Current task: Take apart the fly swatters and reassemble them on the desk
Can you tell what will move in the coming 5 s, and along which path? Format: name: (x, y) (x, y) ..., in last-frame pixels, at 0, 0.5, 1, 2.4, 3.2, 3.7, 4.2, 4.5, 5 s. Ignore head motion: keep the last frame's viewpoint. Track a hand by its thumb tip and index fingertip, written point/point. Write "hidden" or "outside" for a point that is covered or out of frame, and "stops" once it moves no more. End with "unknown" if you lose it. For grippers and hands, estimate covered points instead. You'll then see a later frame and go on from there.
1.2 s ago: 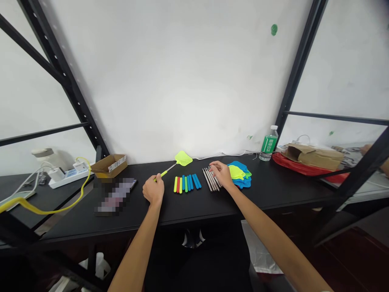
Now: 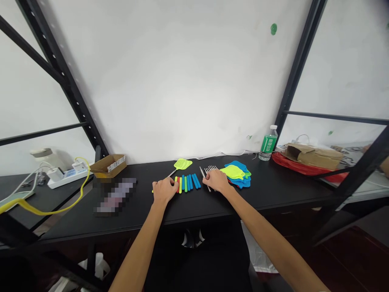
metal swatter rod: (205, 178) (203, 171) (212, 166) (204, 170) (202, 169) (198, 170) stops
left hand: (176, 182)/(174, 186) (175, 182)/(174, 184) (174, 177)/(177, 171) (179, 179)/(183, 176) stops
right hand: (206, 179)/(209, 183) (205, 172)/(207, 179) (211, 166)/(210, 167) (206, 167)/(204, 169) (208, 166)/(204, 167) (207, 167)/(206, 165) (207, 167)/(205, 167) (206, 168)/(204, 168) (204, 170)/(203, 171)

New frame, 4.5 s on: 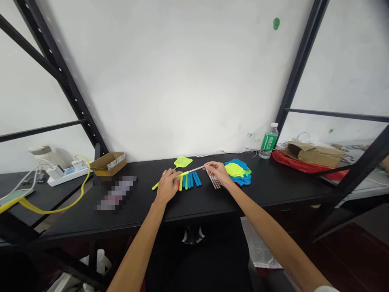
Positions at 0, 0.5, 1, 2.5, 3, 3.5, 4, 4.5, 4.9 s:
yellow swatter head: (234, 170) (234, 170) (234, 170) (234, 170) (234, 170) (237, 169) (228, 159) (221, 160) (219, 162)
right hand: (206, 166)/(204, 166) (204, 168)/(203, 169) (204, 170)/(204, 172) (200, 177)/(202, 177) (200, 175)/(200, 178) (222, 171)/(225, 164) (235, 154)/(232, 151) (232, 154)/(228, 160) (230, 155)/(228, 162)

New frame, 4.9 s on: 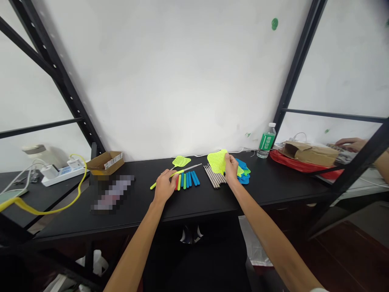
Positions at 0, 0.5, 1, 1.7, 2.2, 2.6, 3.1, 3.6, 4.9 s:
yellow swatter handle: (178, 173) (178, 172) (177, 171) (177, 173) (175, 177) (175, 179) (176, 179) (167, 173) (155, 188)
metal swatter rod: (193, 166) (193, 166) (192, 164) (192, 165) (192, 170) (191, 170) (191, 170) (179, 165) (174, 170)
yellow swatter head: (218, 161) (215, 155) (213, 158) (213, 157) (212, 160) (211, 160) (210, 161) (196, 153) (184, 163)
left hand: (177, 174)/(179, 172) (177, 174)/(179, 172) (176, 173)/(178, 172) (177, 174)/(179, 174) (177, 176)/(177, 179) (178, 176)/(179, 181) (180, 177)/(181, 179) (170, 172)/(170, 172) (179, 180)/(177, 180)
right hand: (228, 154)/(226, 161) (217, 160)/(217, 156) (220, 157)/(218, 159) (219, 156)/(218, 160) (218, 157)/(218, 163) (217, 157)/(218, 166) (216, 158)/(216, 167) (216, 160)/(214, 159) (210, 168)/(211, 172)

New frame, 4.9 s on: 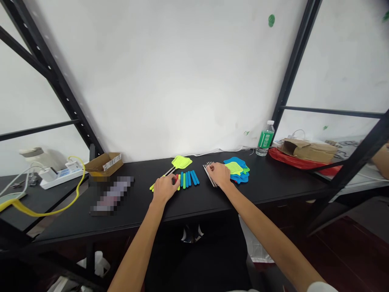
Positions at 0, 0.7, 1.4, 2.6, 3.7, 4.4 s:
metal swatter rod: (208, 175) (205, 173) (209, 162) (203, 167) (203, 167) (184, 150)
left hand: (178, 180)/(176, 180) (177, 180)/(178, 177) (175, 180)/(176, 176) (175, 178)/(181, 175) (176, 178)/(182, 174) (174, 176)/(177, 170)
right hand: (209, 167)/(210, 171) (206, 174)/(209, 176) (210, 162)/(208, 164) (205, 165)/(202, 166) stops

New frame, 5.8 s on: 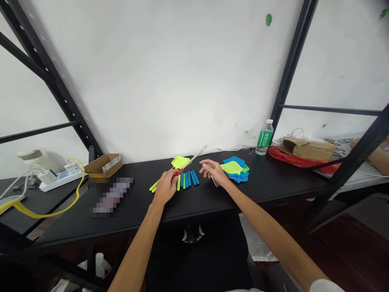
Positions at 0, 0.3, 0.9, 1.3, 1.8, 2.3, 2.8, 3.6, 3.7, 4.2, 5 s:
metal swatter rod: (194, 157) (198, 165) (197, 169) (193, 173) stops
red swatter head: hidden hidden hidden hidden hidden (231, 176) (231, 176) (233, 177) (233, 178) (232, 180) (241, 187)
left hand: (177, 177)/(180, 171) (175, 175)/(180, 172) (177, 177)/(182, 173) (182, 178)/(183, 175) stops
right hand: (204, 165)/(200, 163) (208, 159)/(205, 160) (203, 164)/(204, 171) (200, 170)/(202, 176) (199, 173)/(199, 176) (234, 178)/(233, 164) (240, 174)/(238, 165) (238, 181)/(237, 178) (238, 183)/(236, 180) (241, 194)/(239, 189) (243, 205)/(245, 193)

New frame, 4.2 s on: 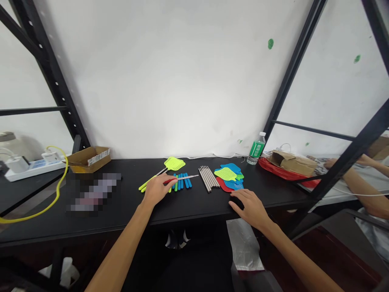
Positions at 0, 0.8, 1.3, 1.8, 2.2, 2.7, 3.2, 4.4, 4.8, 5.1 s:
red swatter head: (226, 186) (233, 194) (234, 174) (215, 168) (216, 178) (206, 171) (207, 176) (211, 171) stops
right hand: (232, 201)/(230, 196) (233, 212)/(236, 200) (244, 175)/(245, 177) (212, 176)/(211, 178) (208, 177)/(208, 177) (207, 179)/(209, 174) (211, 178)/(218, 171) (214, 175)/(220, 170) (214, 176)/(218, 167) (213, 176)/(214, 167)

